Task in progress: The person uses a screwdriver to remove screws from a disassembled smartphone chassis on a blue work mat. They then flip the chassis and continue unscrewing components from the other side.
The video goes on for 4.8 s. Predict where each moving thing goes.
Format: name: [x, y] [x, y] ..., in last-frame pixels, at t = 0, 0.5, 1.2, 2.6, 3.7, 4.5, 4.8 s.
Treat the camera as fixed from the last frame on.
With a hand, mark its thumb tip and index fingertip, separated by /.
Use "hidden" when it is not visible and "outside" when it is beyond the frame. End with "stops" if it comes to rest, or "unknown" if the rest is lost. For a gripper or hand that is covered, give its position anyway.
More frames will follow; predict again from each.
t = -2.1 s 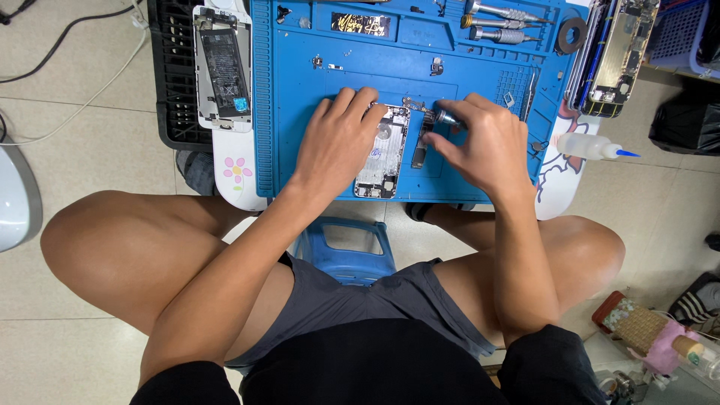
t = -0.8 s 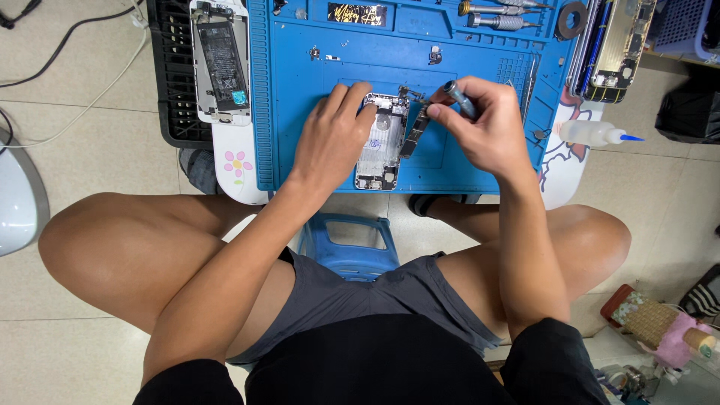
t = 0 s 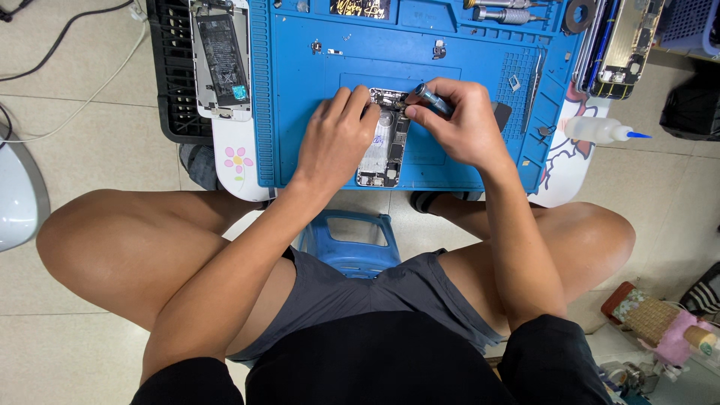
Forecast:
light blue metal precision screwdriver: [433, 100] [424, 102] [422, 106] [418, 115] [412, 128] stops
left hand: [358, 110]/[366, 117] [358, 107]/[367, 111] [365, 107]/[384, 99] [373, 118]/[385, 109] [371, 126]/[387, 110] [371, 129]/[389, 108] [370, 133]/[388, 108]
right hand: [407, 107]/[409, 106] [402, 109]/[412, 100] [400, 110]/[408, 99] [405, 121]/[400, 100] [407, 130]/[401, 118] [404, 136]/[401, 120] [404, 136]/[402, 121]

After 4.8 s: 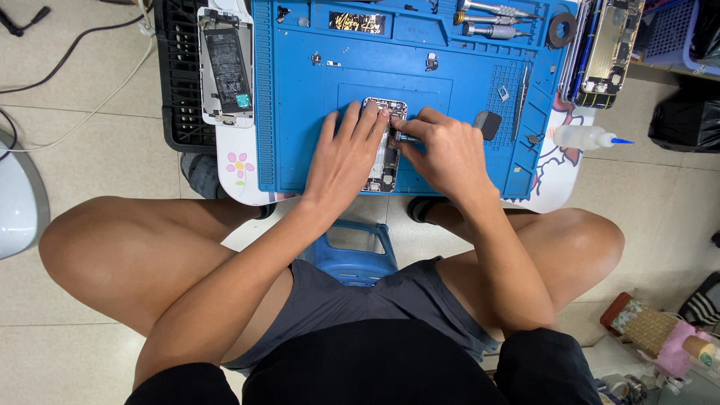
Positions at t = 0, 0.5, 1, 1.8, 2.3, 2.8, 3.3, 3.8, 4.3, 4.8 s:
left hand: [368, 140]/[385, 116] [372, 137]/[386, 111] [372, 136]/[385, 111] [372, 140]/[385, 122] [371, 140]/[382, 125] [374, 140]/[382, 123] [368, 142]/[373, 119] [367, 142]/[374, 111] [368, 150]/[373, 115] [374, 158]/[371, 117]
right hand: [400, 142]/[398, 128] [402, 144]/[399, 129] [402, 143]/[399, 129] [403, 144]/[401, 127] [403, 144]/[401, 128] [403, 143]/[401, 128] [402, 145]/[401, 130] [403, 144]/[401, 131] [402, 157]/[401, 129] [398, 162]/[400, 127]

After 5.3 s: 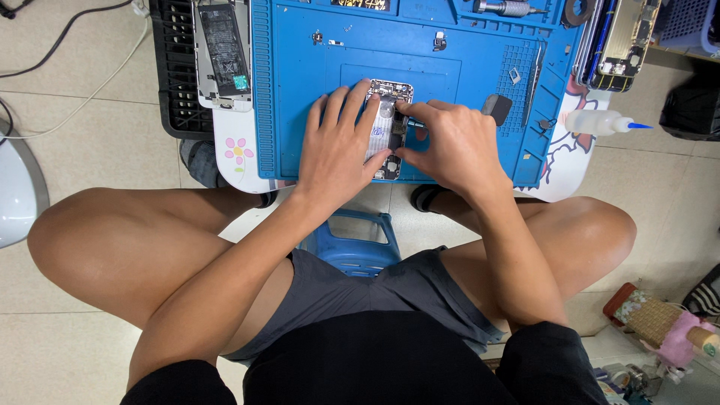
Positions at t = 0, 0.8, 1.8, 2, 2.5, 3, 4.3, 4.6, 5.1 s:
light blue metal precision screwdriver: [415, 123] [418, 133] [538, 109] [521, 137] [464, 172] [445, 170] [405, 177] [418, 173] [467, 123]
narrow black phone logic board: [398, 135] [400, 136] [422, 137] stops
left hand: [386, 153]/[377, 102] [388, 157]/[380, 98] [392, 152]/[393, 78] [393, 151]/[393, 77] [392, 152]/[392, 77] [391, 151]/[393, 78] [397, 146]/[394, 81] stops
right hand: [404, 154]/[405, 114] [414, 142]/[406, 111] [529, 104]/[508, 120] [507, 133]/[490, 137] [445, 165]/[441, 162] [432, 167]/[427, 161] [398, 185]/[398, 158] [413, 181]/[410, 156] [463, 125]/[464, 115]

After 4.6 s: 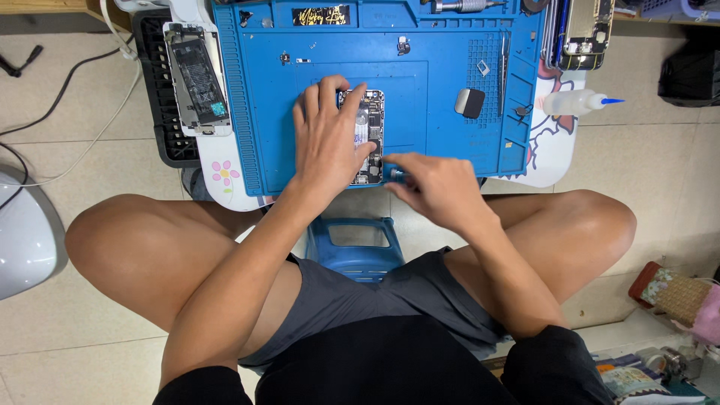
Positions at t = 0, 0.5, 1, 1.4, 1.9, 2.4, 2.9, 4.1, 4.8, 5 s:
light blue metal precision screwdriver: [398, 174] [440, 120] [443, 118] [439, 115] [430, 122] [424, 116] [440, 102] [490, 112] [475, 131] [475, 131]
left hand: [373, 149]/[362, 88] [367, 149]/[362, 92] [365, 148]/[362, 94] [371, 143]/[363, 94] [392, 130]/[395, 109] [406, 129]/[415, 117] [408, 109]/[414, 107] [407, 104]/[403, 104] [409, 121]/[406, 120] [407, 121]/[406, 122]
right hand: [394, 182]/[389, 158] [436, 122]/[435, 112] [442, 119]/[441, 111] [436, 118]/[438, 110] [425, 124]/[420, 125] [413, 121]/[405, 134] [416, 112]/[414, 116] [469, 111]/[484, 100] [455, 130]/[458, 126] [456, 129]/[458, 124]

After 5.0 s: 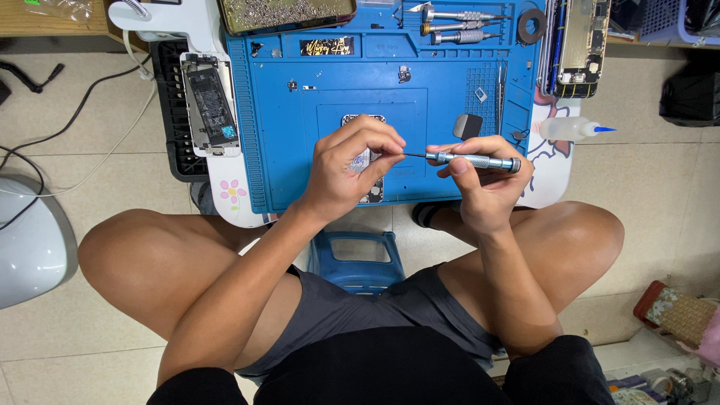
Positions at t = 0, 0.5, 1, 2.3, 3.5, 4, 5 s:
light blue metal precision screwdriver: [469, 161] [465, 156] [473, 146] [478, 131] [414, 157] [405, 160] [395, 157]
left hand: [404, 152]/[403, 153] [401, 150]/[400, 151] [409, 151]/[407, 153] [399, 143]/[399, 135] [373, 196]/[373, 162] stops
right hand: [450, 159]/[453, 154] [443, 156]/[451, 144] [454, 147]/[519, 131] [463, 134]/[523, 119] [407, 160]/[442, 150] [399, 163]/[428, 155] [393, 161]/[411, 150]

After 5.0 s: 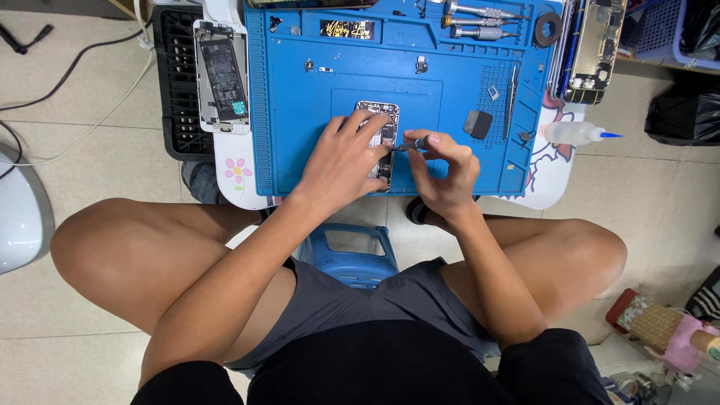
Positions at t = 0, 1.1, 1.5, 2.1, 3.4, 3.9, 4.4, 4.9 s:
light blue metal precision screwdriver: [413, 145] [411, 149] [407, 149] [409, 152] [401, 151] stops
right hand: [409, 150]/[431, 139] [406, 150]/[407, 142] [409, 150]/[411, 148] [413, 155]/[417, 150] [400, 150]/[409, 143] [405, 151]/[418, 149] [402, 151]/[413, 143] [403, 153]/[408, 143]

